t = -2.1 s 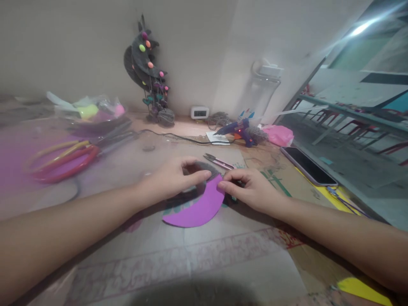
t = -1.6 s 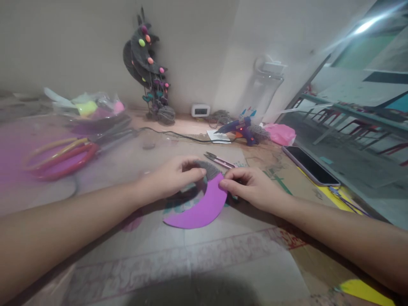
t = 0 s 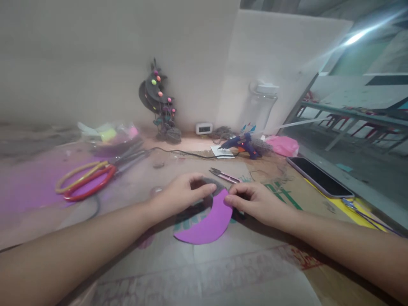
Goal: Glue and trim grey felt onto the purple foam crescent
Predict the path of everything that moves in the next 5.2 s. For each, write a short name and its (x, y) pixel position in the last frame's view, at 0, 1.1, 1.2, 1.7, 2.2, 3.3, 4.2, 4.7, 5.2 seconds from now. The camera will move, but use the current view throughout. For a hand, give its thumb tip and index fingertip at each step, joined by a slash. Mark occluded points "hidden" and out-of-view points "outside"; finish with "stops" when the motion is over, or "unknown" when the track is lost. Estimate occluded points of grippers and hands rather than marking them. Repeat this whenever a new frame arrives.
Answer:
purple foam crescent with grey felt: (214, 223) (216, 217) (218, 215) (217, 213) (216, 213) (232, 176) (229, 180) (228, 180) (223, 166)
left hand: (217, 187)/(211, 194) (214, 178)/(206, 191) (213, 177)/(206, 190) (212, 178)/(209, 183) (212, 181)/(208, 188) (211, 176)/(210, 187) (207, 172)/(200, 186) (208, 173)/(199, 185) (201, 165)/(197, 178)
right hand: (223, 199)/(232, 210) (248, 168)/(263, 185) (234, 183)/(247, 198) (226, 196)/(235, 208) (226, 195)/(234, 207) (242, 183)/(247, 191) (247, 191)/(239, 195) unknown

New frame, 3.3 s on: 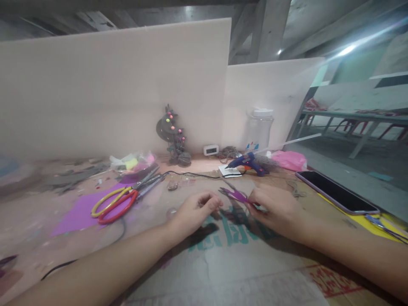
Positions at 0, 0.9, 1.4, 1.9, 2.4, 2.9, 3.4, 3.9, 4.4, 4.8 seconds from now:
purple foam crescent with grey felt: (238, 196) (235, 199) (236, 199) (229, 186) (242, 201) (242, 207) (235, 203) (237, 202) stops
small pink thread snips: (226, 192) (226, 192) (226, 192) (226, 192) (229, 192) (242, 190) (259, 188) (256, 187) stops
left hand: (219, 196)/(220, 207) (216, 192)/(210, 206) (216, 193)/(209, 206) (210, 187)/(207, 199) (216, 193)/(212, 206) (220, 196)/(216, 209) (217, 193)/(211, 206) (215, 190)/(211, 204) (214, 191)/(212, 202) (217, 194)/(213, 206)
right hand: (249, 202)/(255, 210) (250, 209)/(245, 214) unknown

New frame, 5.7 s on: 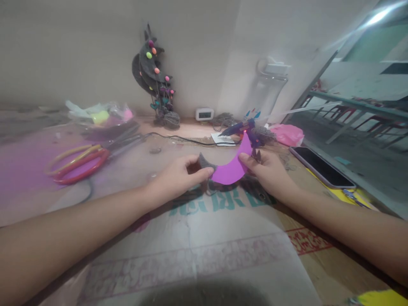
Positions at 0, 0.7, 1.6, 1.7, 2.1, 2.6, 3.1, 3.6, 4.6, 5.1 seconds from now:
purple foam crescent with grey felt: (231, 171) (230, 178) (227, 192) (227, 192) (228, 192) (228, 196) (228, 195) (228, 196) (228, 191) (227, 188)
small pink thread snips: (257, 156) hidden (228, 180) (227, 181) (227, 181) (227, 183) (228, 181) (227, 182) (228, 179) (234, 174)
left hand: (214, 170)/(208, 177) (210, 168)/(207, 179) (214, 179)/(211, 190) (214, 179)/(209, 191) (215, 180)/(210, 191) (216, 181)/(206, 192) (215, 180)/(209, 191) (215, 180)/(205, 191) (214, 178)/(214, 188) (214, 176)/(212, 187)

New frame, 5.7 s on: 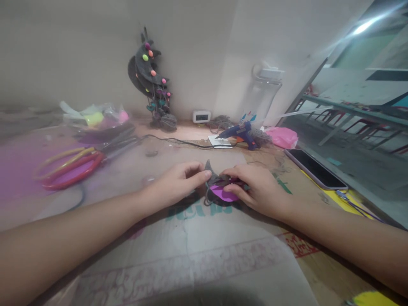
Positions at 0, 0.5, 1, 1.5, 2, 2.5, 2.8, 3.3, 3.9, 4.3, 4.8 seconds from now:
small pink thread snips: (229, 180) (231, 177) (234, 175) (233, 176) (232, 177) (229, 183) (233, 182) (236, 172) (228, 179) (229, 185) (231, 175)
left hand: (212, 172)/(202, 186) (209, 169)/(205, 171) (200, 162)/(196, 176) (210, 173)/(202, 186) (208, 173)/(200, 187) (214, 178)/(204, 189) (213, 177)/(208, 188) (211, 172)/(208, 186) (210, 173)/(201, 190) (210, 171)/(201, 190) (215, 185)/(203, 198)
right hand: (224, 187)/(222, 177) (224, 183)/(222, 175) (224, 181)/(221, 173) (226, 182)/(222, 174) (226, 186)/(224, 175) (222, 192)/(221, 182) (224, 190)/(222, 180) (230, 177)/(226, 170) (226, 188)/(223, 176) (223, 197)/(221, 182) (228, 184)/(222, 172)

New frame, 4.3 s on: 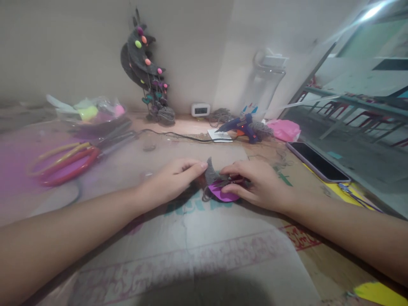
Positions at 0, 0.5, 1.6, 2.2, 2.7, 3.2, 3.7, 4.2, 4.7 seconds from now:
small pink thread snips: (229, 179) (232, 169) (223, 173) (229, 175) (223, 176) (223, 174) (221, 176) (222, 176) (223, 179)
left hand: (210, 165)/(200, 184) (215, 179)/(203, 192) (215, 180)/(200, 192) (209, 169)/(203, 183) (210, 165)/(203, 179) (210, 167)/(201, 180) stops
right hand: (223, 191)/(221, 177) (228, 178)/(222, 166) (225, 179)/(219, 171) (226, 182)/(220, 170) (223, 184)/(217, 172) (223, 184)/(217, 171) (222, 183)/(216, 174) (223, 182)/(218, 173) (224, 186)/(219, 177)

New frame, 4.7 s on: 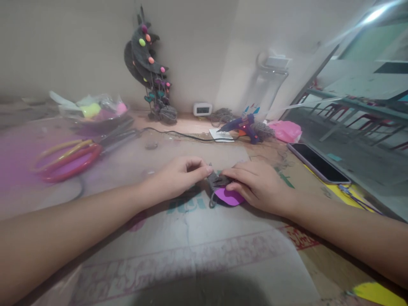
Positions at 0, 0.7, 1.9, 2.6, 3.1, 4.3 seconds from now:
purple foam crescent with grey felt: (226, 193) (227, 192) (227, 182) (226, 185) (226, 185) (229, 190)
small pink thread snips: (224, 178) (223, 180) (233, 167) (231, 171) (228, 171) (224, 172)
left hand: (214, 168)/(203, 181) (214, 169)/(204, 182) (216, 172)/(206, 180) (214, 165)/(207, 179) (213, 163)/(206, 177) (217, 178)/(209, 185)
right hand: (226, 185)/(221, 176) (225, 185)/(221, 178) (230, 174)/(225, 163) (228, 177)/(222, 167) stops

